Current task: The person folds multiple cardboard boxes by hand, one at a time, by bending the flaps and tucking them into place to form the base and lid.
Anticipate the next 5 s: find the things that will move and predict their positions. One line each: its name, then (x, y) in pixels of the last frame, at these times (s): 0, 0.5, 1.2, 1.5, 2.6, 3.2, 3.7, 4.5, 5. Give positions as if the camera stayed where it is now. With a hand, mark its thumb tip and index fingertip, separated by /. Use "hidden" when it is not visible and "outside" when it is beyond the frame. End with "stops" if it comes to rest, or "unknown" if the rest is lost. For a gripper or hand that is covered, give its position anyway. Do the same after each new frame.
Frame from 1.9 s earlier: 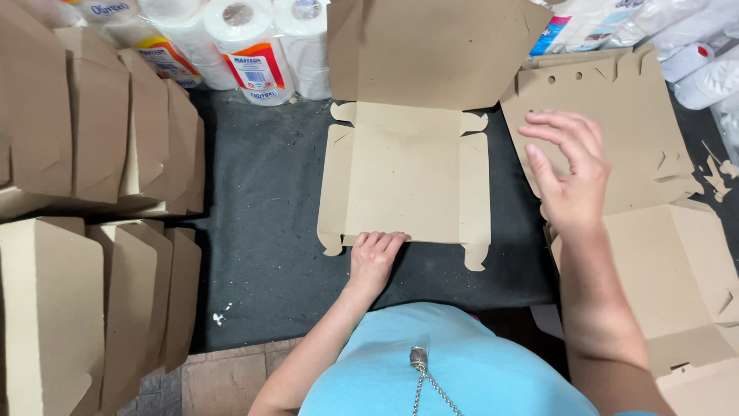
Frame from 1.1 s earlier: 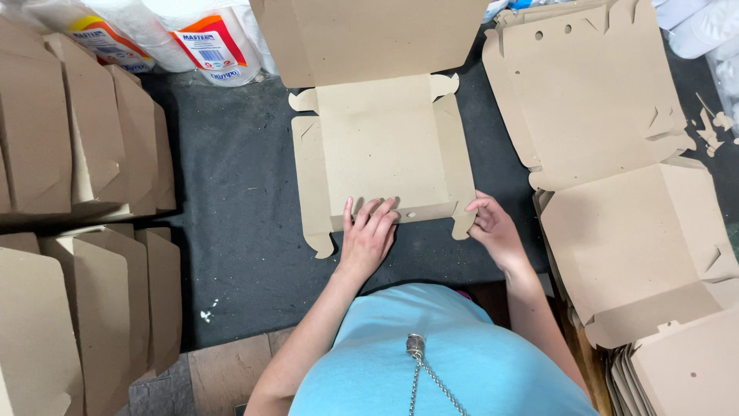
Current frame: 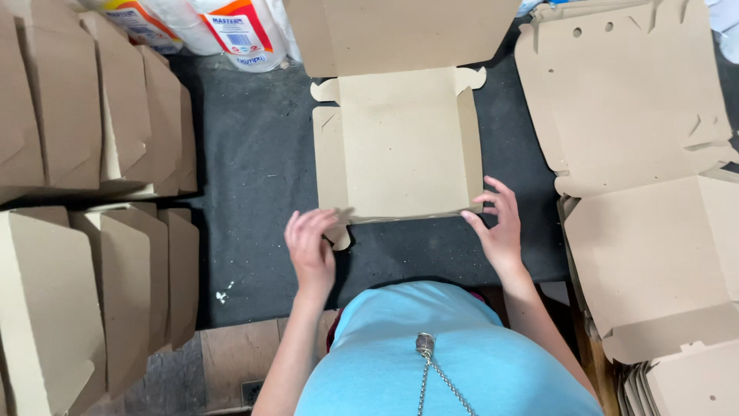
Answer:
brown cardboard clamshell box: (398, 92) (396, 91) (398, 91) (401, 105) (439, 132) (439, 127) (433, 127) (351, 149) (332, 144)
left hand: (322, 237)/(339, 218) (343, 217)/(337, 218) (382, 227)/(380, 207) (416, 259)/(411, 223) (388, 221)/(400, 196) (385, 221)/(401, 195) (388, 215)/(397, 185) (297, 213)/(304, 210) (383, 225)/(392, 205)
right hand: (464, 210)/(479, 202) (462, 207)/(474, 202) (446, 228)/(453, 206) (473, 147)/(526, 126) (443, 199)/(445, 192) (425, 191)/(428, 195) (411, 187)/(425, 207) (524, 179)/(503, 166) (486, 183)/(490, 159)

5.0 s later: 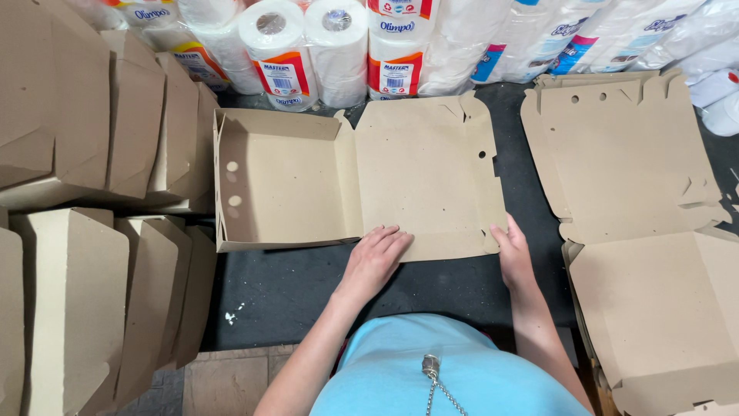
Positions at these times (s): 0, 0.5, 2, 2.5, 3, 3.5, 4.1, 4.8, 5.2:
brown cardboard clamshell box: (356, 179) (359, 177) (375, 179) (393, 195) (347, 142) (314, 157) (322, 171) (331, 170) (331, 170)
left hand: (398, 257)/(409, 238) (408, 235)/(410, 228) (389, 207)/(393, 194) (358, 113)/(369, 106) (249, 82)/(264, 52) (289, 215)/(257, 189) (345, 252)/(365, 216) (354, 232)/(350, 236) (366, 236)/(374, 230)
right hand: (496, 225)/(499, 203) (502, 241)/(502, 232) (518, 207)/(525, 182) (583, 194)/(608, 133) (544, 189)/(551, 157) (408, 248)/(409, 203) (424, 222)/(422, 220) stops

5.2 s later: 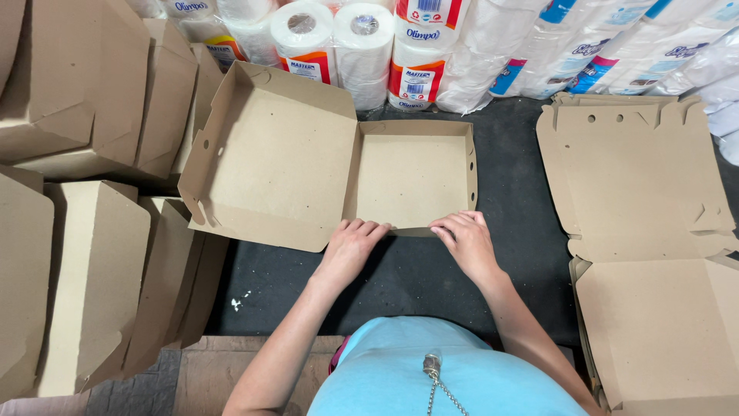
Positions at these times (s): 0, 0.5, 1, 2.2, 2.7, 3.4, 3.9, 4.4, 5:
brown cardboard clamshell box: (346, 171) (347, 171) (347, 169) (356, 169) (358, 164) (432, 172) stops
left hand: (375, 238)/(384, 233) (358, 237)/(361, 237) (329, 265)/(348, 226) (361, 227)/(363, 228) (358, 222)/(360, 224) (381, 241)/(379, 242) (325, 249)/(322, 244) (308, 252)/(310, 249) (318, 242)/(320, 240)
right hand: (432, 230)/(430, 228) (426, 235)/(424, 233) (427, 230)/(426, 230) (425, 231)/(424, 232) (426, 230)/(425, 231) (456, 248)/(455, 226) (412, 227)/(406, 226) (416, 219)/(412, 220) (415, 221)/(409, 224)

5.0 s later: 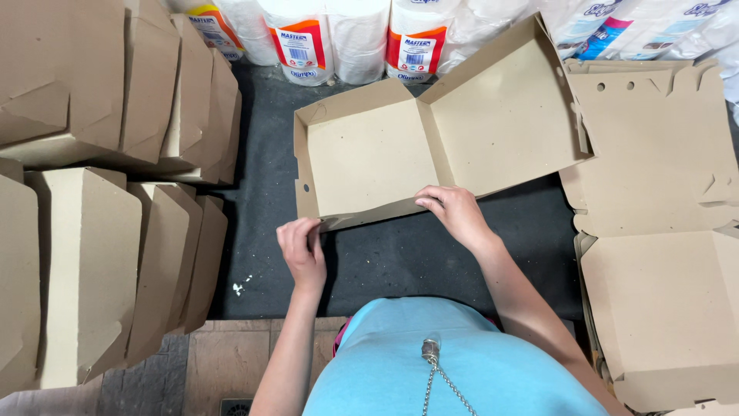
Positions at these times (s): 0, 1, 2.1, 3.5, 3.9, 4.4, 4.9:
brown cardboard clamshell box: (433, 144) (412, 150) (424, 148) (410, 159) (388, 146) (169, 67) hidden
left hand: (318, 224)/(321, 222) (299, 169)/(258, 157) (367, 204)/(366, 156) (358, 211)/(348, 200) (325, 197)/(296, 198) (86, 117)/(63, 115) unknown
right hand: (418, 200)/(412, 203) (421, 212)/(415, 200) (517, 191)/(509, 169) (461, 211)/(471, 197) (436, 225)/(449, 212) (489, 224)/(484, 202) (682, 215)/(691, 202)

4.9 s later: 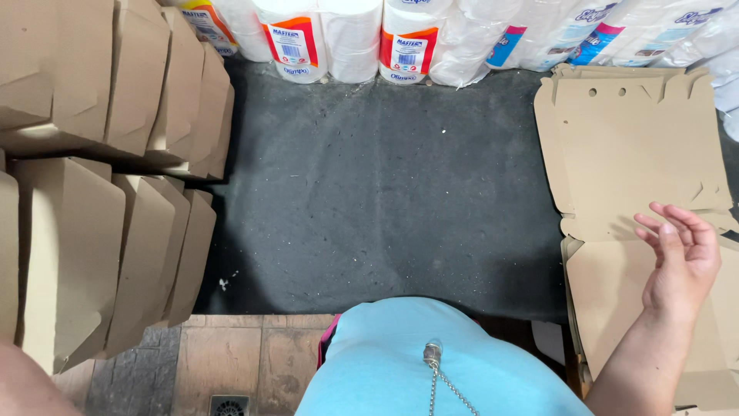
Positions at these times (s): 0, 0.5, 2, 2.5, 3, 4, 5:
brown cardboard clamshell box: (635, 231) (635, 231) (490, 240) (477, 188) (409, 128) (426, 120) (417, 118)
right hand: (666, 225)/(676, 212) (599, 212)/(609, 201) (644, 299)/(688, 307) (679, 211)/(693, 207) (499, 57)/(495, 27) (480, 241)/(483, 240) (457, 234)/(464, 233)

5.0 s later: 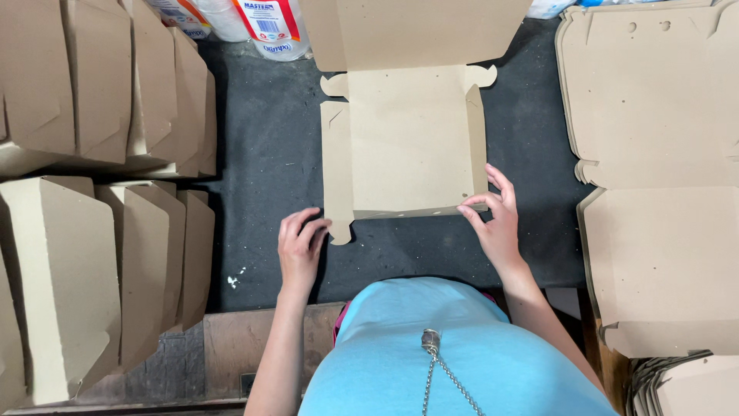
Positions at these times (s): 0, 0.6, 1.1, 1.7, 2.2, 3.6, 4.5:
brown cardboard clamshell box: (406, 87) (407, 86) (407, 98) (436, 109) (467, 135) (458, 133) (353, 129)
left hand: (320, 227)/(326, 216) (358, 213)/(364, 213) (384, 239)/(389, 222) (373, 238)/(383, 223) (392, 216)/(412, 189) (389, 204)/(393, 201) (403, 204)/(404, 185)
right hand: (460, 207)/(467, 205) (458, 208)/(464, 206) (428, 233)/(436, 217) (521, 143)/(518, 149) (481, 219)/(504, 201) (443, 200)/(453, 198) (514, 215)/(513, 197)

